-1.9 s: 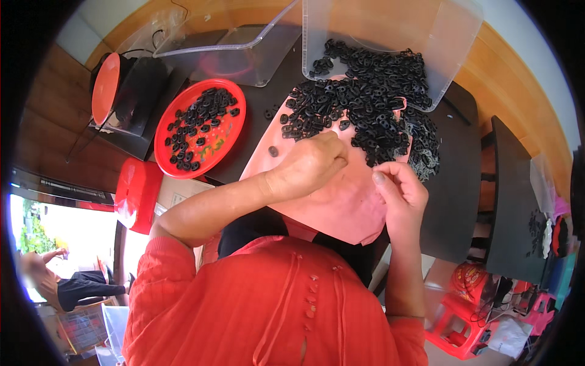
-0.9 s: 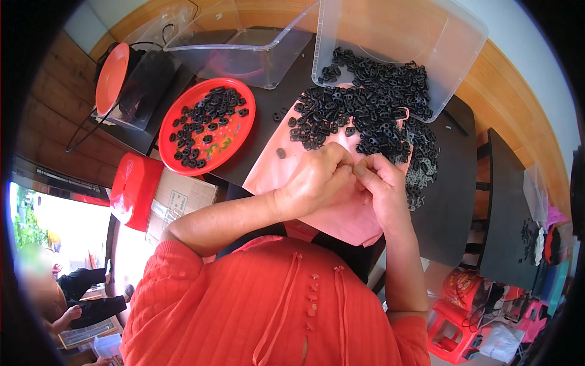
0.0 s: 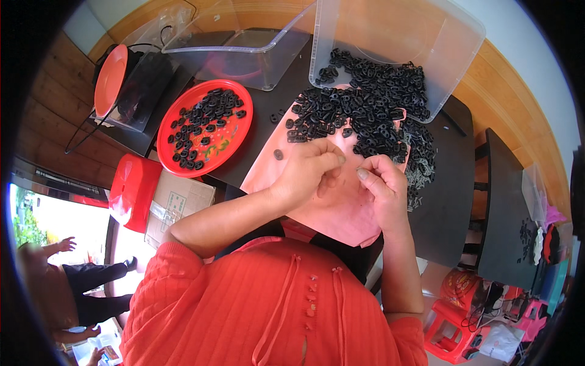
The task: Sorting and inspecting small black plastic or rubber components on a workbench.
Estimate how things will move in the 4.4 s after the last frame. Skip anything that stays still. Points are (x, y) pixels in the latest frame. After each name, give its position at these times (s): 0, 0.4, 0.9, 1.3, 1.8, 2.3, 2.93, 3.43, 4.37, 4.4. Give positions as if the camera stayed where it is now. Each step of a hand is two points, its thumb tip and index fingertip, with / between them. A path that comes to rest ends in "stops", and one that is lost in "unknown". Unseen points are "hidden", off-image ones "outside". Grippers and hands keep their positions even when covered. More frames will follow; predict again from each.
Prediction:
left hand: (339, 159)/(339, 163) (345, 174)/(350, 165) (344, 179)/(346, 169) (341, 178)/(346, 172) (343, 180)/(342, 184) (344, 188)/(346, 182) (342, 186)/(341, 190) (338, 183)/(338, 180) (341, 188)/(343, 182) (341, 187)/(343, 182)
right hand: (360, 172)/(362, 174) (359, 173)/(359, 177) (358, 176)/(357, 180) (358, 178)/(356, 183) (353, 184)/(358, 184) (352, 191)/(359, 190) (352, 185)/(355, 186) (352, 180)/(350, 185) (354, 186)/(354, 186) (354, 186)/(354, 187)

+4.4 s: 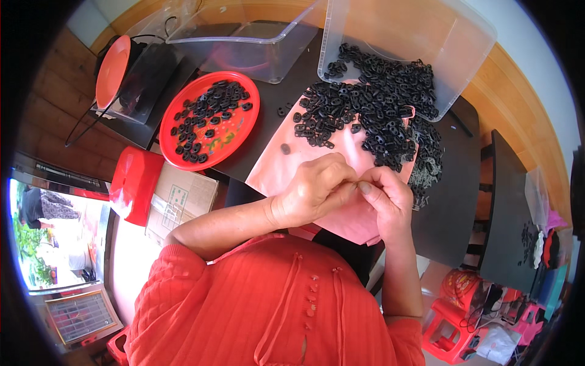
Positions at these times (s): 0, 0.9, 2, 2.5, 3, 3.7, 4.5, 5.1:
tiny metal wire spring: hidden hidden (352, 179) (364, 181) (363, 181) (338, 172) (335, 175) (333, 177)
left hand: (349, 184)/(352, 179) (352, 190)/(352, 181) (284, 157)/(282, 152) (319, 145)/(320, 142) (324, 152)/(327, 147) (329, 171)/(331, 174) (328, 173)/(330, 173) (326, 178)/(328, 175)
right hand: (363, 183)/(362, 184) (363, 187)/(362, 190) (358, 184)/(362, 181) (366, 186)/(372, 185) (364, 183)/(370, 183) (342, 174)/(346, 175) (342, 177)/(346, 177) (338, 181)/(342, 179)

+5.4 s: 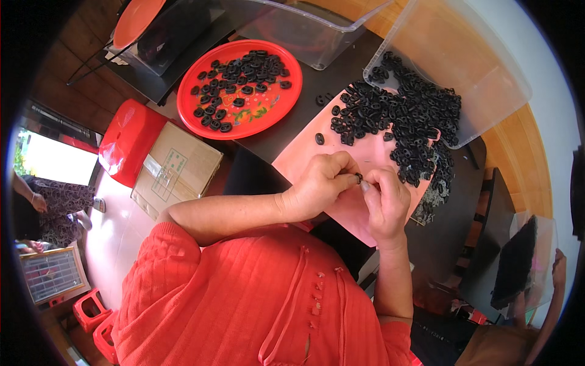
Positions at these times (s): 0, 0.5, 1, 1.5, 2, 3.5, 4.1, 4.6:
black oval plastic shell: (320, 139) (320, 139) (324, 140) (327, 141) (329, 146) (371, 157) (370, 164) (368, 165)
small black plastic insert: (358, 178) (341, 171) (306, 140) (310, 130) (309, 126) (362, 156) (364, 166) (363, 166)
left hand: (354, 181)/(354, 178) (336, 174)/(336, 174) (302, 140)/(304, 144) (304, 132)/(307, 134) (303, 130)/(306, 129) (360, 156)/(358, 158) (363, 177)/(369, 159) (361, 175)/(368, 162)
right hand: (366, 184)/(371, 183) (366, 170)/(370, 170) (330, 144)/(330, 136) (329, 143)/(331, 139) (338, 149)/(335, 145) (375, 156)/(371, 151) (375, 167)/(373, 164) (374, 169)/(372, 169)

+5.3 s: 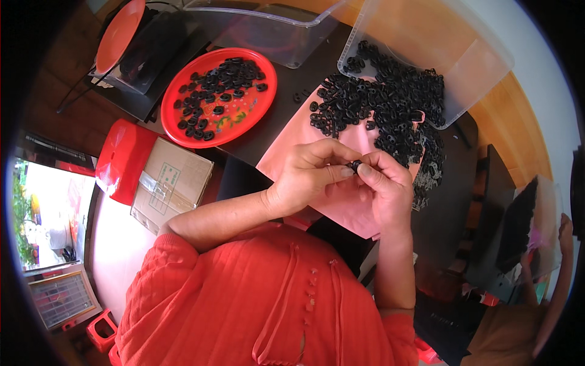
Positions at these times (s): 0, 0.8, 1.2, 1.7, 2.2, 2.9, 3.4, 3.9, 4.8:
black oval plastic shell: (356, 166) (356, 176) (356, 178) (356, 184) (358, 190) hidden hidden hidden hidden
small black plastic insert: (351, 167) (353, 178) (354, 179) (354, 185) (356, 191) hidden hidden hidden hidden
left hand: (346, 174)/(355, 159) (354, 192)/(363, 170) (353, 190)/(362, 171) (354, 199)/(364, 178) (359, 209)/(361, 190) (245, 105)/(242, 89) (338, 151)/(344, 145) (368, 179)/(366, 181) (329, 119)/(331, 112)
right hand: (363, 163)/(360, 165) (364, 171)/(359, 175) (363, 175)/(361, 180) (364, 178)/(361, 182) (365, 185)/(361, 186) (395, 166)/(388, 173) (387, 167)/(385, 172) (378, 182)/(381, 175) (380, 181)/(383, 181)

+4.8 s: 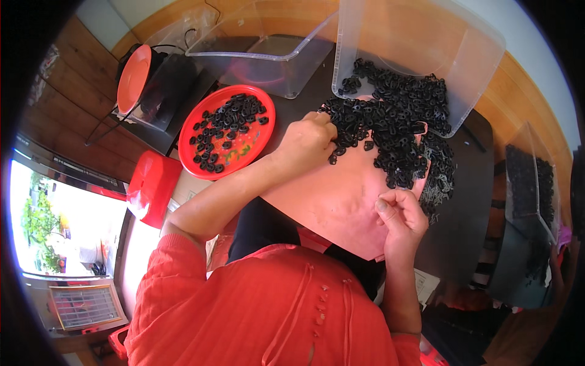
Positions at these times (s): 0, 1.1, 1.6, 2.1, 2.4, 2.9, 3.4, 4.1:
small black plastic insert: hidden hidden (359, 186) (357, 190) (355, 189) (352, 192) (355, 192) (350, 197)
left hand: (329, 143)/(330, 137) (336, 164)/(334, 159) (356, 188)/(357, 190) (354, 190)/(355, 192) (353, 191)/(354, 193) (351, 195)/(354, 195) (353, 192)/(354, 195) (349, 204)/(349, 205)
right hand: (379, 201)/(383, 200) (379, 199)/(382, 197) (367, 185)/(370, 182) (365, 190)/(367, 189) (364, 192)/(366, 189) (361, 195)/(363, 194) (362, 192)/(364, 187) (355, 203)/(359, 202)

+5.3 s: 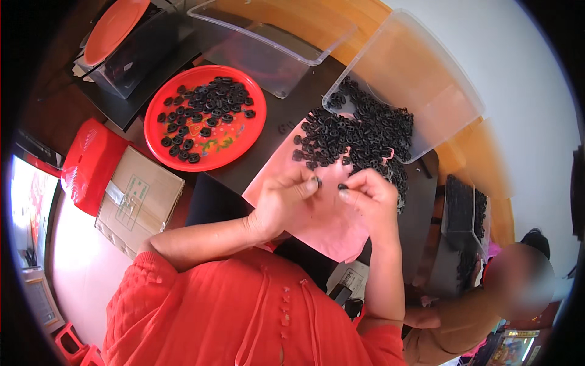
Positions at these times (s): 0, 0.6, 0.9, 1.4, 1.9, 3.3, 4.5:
small black plastic insert: (318, 182) (331, 192) (338, 197) (347, 205) (327, 188) hidden (330, 192)
black oval plastic shell: (343, 187) (300, 203) (325, 213) (450, 239) (349, 193) (311, 200) (335, 191)
left hand: (320, 189)/(323, 194) (322, 165)/(327, 174) (334, 172)/(337, 179) (339, 203)/(341, 205) (323, 189)/(323, 192) (325, 162)/(331, 171) (324, 197)/(322, 196)
right hand: (338, 191)/(344, 186) (305, 207)/(311, 202) (333, 215)/(341, 213) (451, 243)/(453, 239) (354, 194)/(352, 187) (313, 208)/(316, 201) (342, 191)/(339, 194)

